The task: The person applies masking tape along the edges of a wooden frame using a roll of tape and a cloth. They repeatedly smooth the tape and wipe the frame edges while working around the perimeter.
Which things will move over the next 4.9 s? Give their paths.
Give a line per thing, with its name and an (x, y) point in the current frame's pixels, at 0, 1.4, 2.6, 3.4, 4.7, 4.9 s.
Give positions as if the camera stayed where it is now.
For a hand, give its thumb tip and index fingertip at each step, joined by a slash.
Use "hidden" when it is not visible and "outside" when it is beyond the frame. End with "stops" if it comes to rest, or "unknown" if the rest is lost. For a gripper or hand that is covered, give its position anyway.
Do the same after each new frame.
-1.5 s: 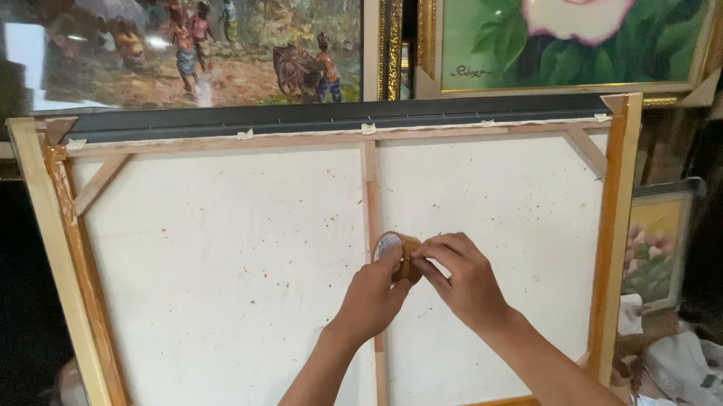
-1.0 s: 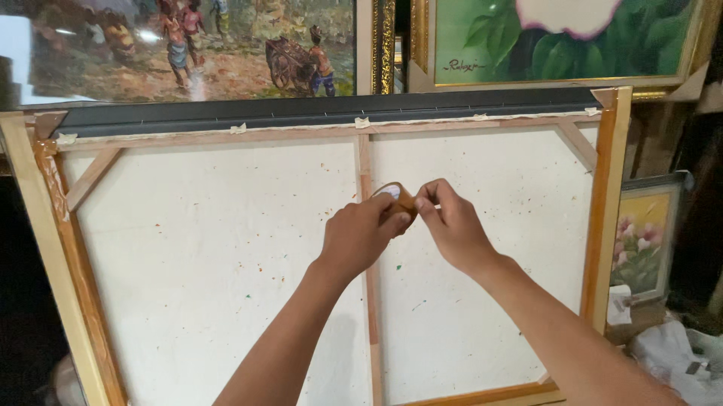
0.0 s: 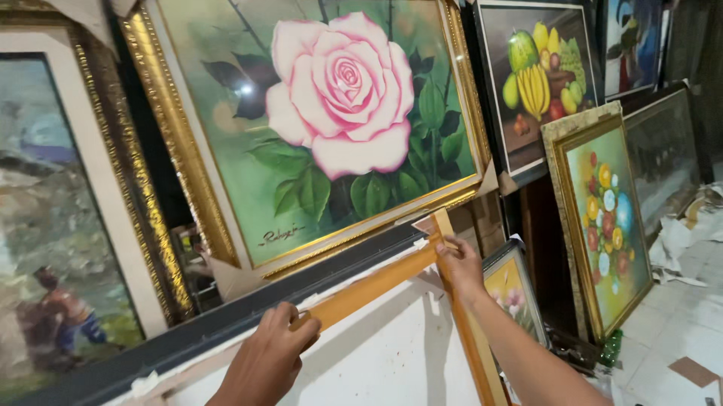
brown tape roll: (296, 326) (320, 298) hidden (312, 315) hidden hidden
left hand: (281, 358)/(308, 345) (335, 311)/(334, 309) (344, 308)/(350, 315) (341, 308)/(350, 312) (341, 303)/(352, 304) (341, 306)/(351, 304)
right hand: (431, 237)/(437, 228) (434, 229)/(445, 228) (429, 259)/(440, 231) (423, 250)/(434, 218) (429, 244)/(424, 262) (427, 244)/(426, 255)

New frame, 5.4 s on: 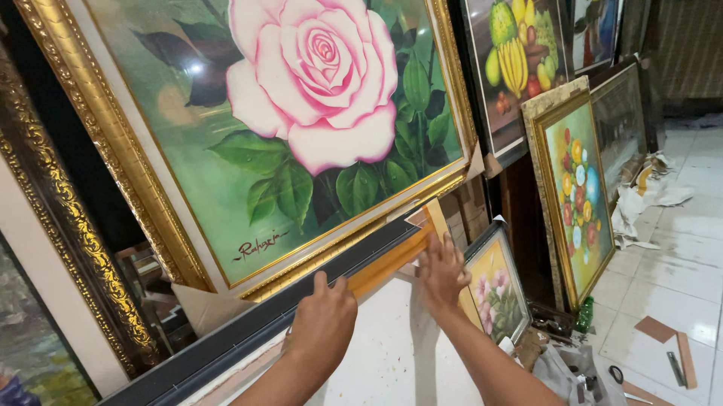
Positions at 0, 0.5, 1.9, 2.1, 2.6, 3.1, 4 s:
left hand: (336, 316)/(344, 313) (354, 325)/(367, 320) (368, 314)/(354, 317) (366, 316)/(352, 314) (356, 339)/(349, 334) (365, 338)/(357, 330) (348, 330)/(339, 324)
right hand: (423, 242)/(432, 218) (434, 241)/(436, 254) (454, 194)/(454, 195) (449, 203)/(453, 200) (447, 236)/(453, 236) (452, 229)/(456, 229) (434, 226)/(439, 229)

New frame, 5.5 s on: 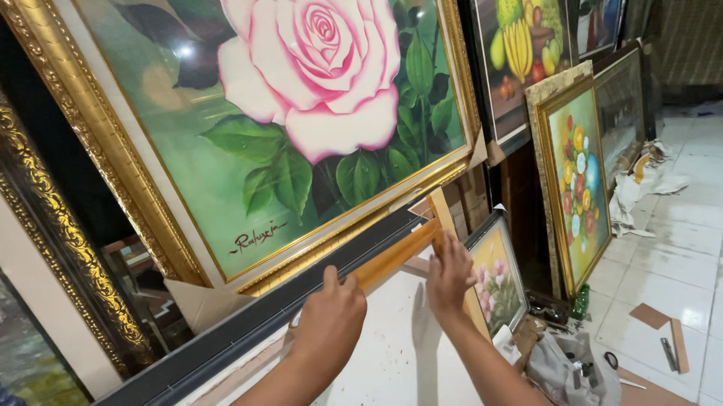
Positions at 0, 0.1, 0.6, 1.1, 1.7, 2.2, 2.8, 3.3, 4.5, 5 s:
brown tape roll: (312, 316) (311, 314) (311, 315) (308, 319) outside outside outside outside hidden hidden
left hand: (343, 308)/(351, 313) (346, 308)/(353, 312) (356, 302)/(357, 304) (361, 301)/(359, 302) outside outside outside outside unknown
right hand: (436, 250)/(448, 217) (428, 253)/(439, 217) (378, 279)/(388, 226) (354, 295)/(373, 247) (357, 309)/(359, 259) (272, 370)/(272, 313) outside outside/(218, 341) outside unknown

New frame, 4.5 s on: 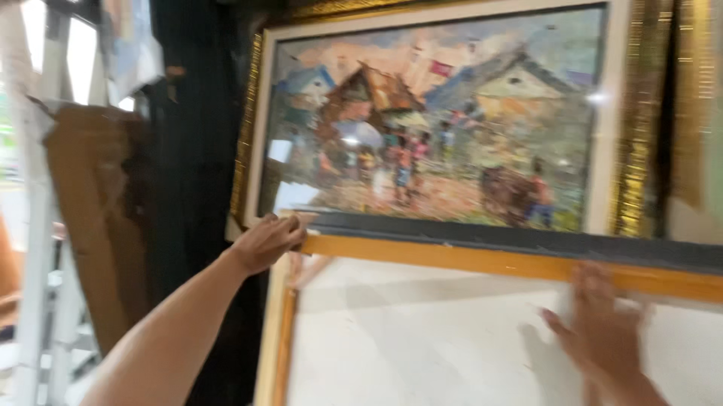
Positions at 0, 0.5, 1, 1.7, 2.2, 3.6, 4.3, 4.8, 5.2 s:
brown tape roll: (294, 238) (255, 237) (266, 240) (266, 241) (261, 240) hidden hidden (265, 260) (276, 261)
metal cutter blade: hidden hidden hidden hidden hidden hidden outside (288, 401) (317, 249)
left hand: (301, 241)/(315, 235) (273, 249)/(275, 242) (276, 254)/(282, 246) (275, 245)/(283, 242) (273, 246)/(276, 241) outside outside (225, 399)/(232, 396) (287, 287)/(269, 243)

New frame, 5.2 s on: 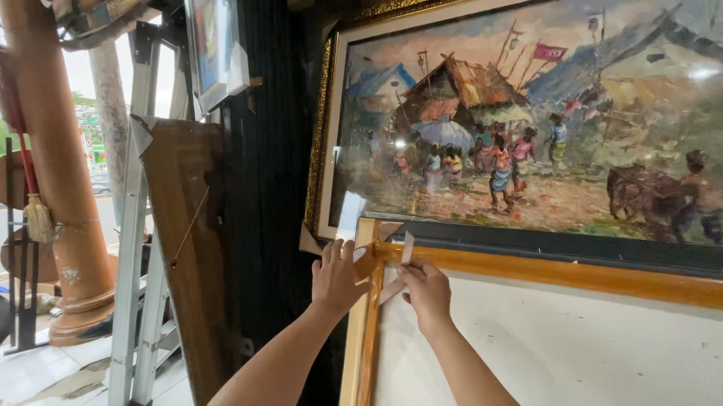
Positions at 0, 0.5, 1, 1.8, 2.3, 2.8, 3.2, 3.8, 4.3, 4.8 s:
brown tape roll: (361, 263) (360, 245) (361, 246) (389, 328) outside outside outside outside outside outside
metal cutter blade: (407, 251) (385, 258) (380, 255) (450, 331) outside outside outside outside outside outside
left hand: (377, 290)/(356, 245) (362, 263)/(375, 241) (361, 263)/(376, 242) (404, 360)/(386, 306) outside outside outside outside outside outside
right hand: (395, 271)/(408, 266) (379, 271)/(382, 268) (375, 264)/(376, 266) (447, 347)/(449, 354) outside outside outside outside outside/(707, 292) outside

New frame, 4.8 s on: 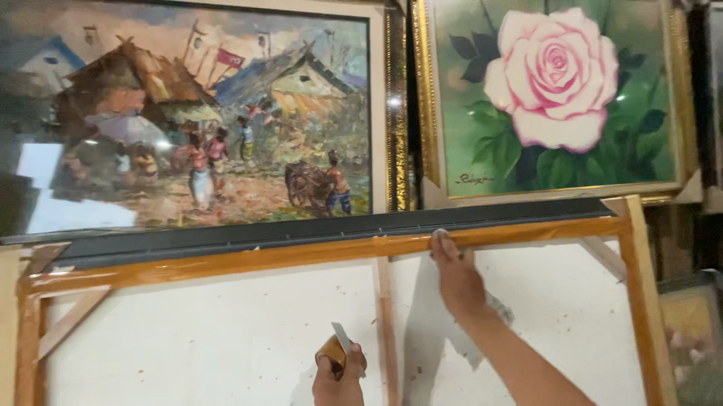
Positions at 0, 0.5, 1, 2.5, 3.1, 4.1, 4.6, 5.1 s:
brown tape roll: (334, 355) (436, 272) (459, 282) (497, 260) (481, 268) (478, 272) (492, 271) (424, 269)
metal cutter blade: (342, 338) (450, 262) (473, 273) (517, 253) (498, 261) (497, 264) (512, 264) (438, 262)
grey cloth rag: (477, 304) (551, 266) (603, 265) (605, 285) (585, 288) (569, 268) (615, 270) (577, 269)
left hand: (358, 352)/(351, 363) (461, 274)/(460, 287) (484, 288)/(481, 300) (525, 267)/(511, 286) (508, 276)/(498, 295) (506, 280)/(499, 297) (521, 281)/(516, 293) (449, 276)/(444, 290)
right hand: (447, 261)/(430, 227) (547, 253)/(532, 216) (599, 263)/(583, 223) (611, 238)/(607, 227) (569, 226)/(569, 242) (571, 221)/(563, 208) (625, 219)/(618, 206) (564, 226)/(553, 207)

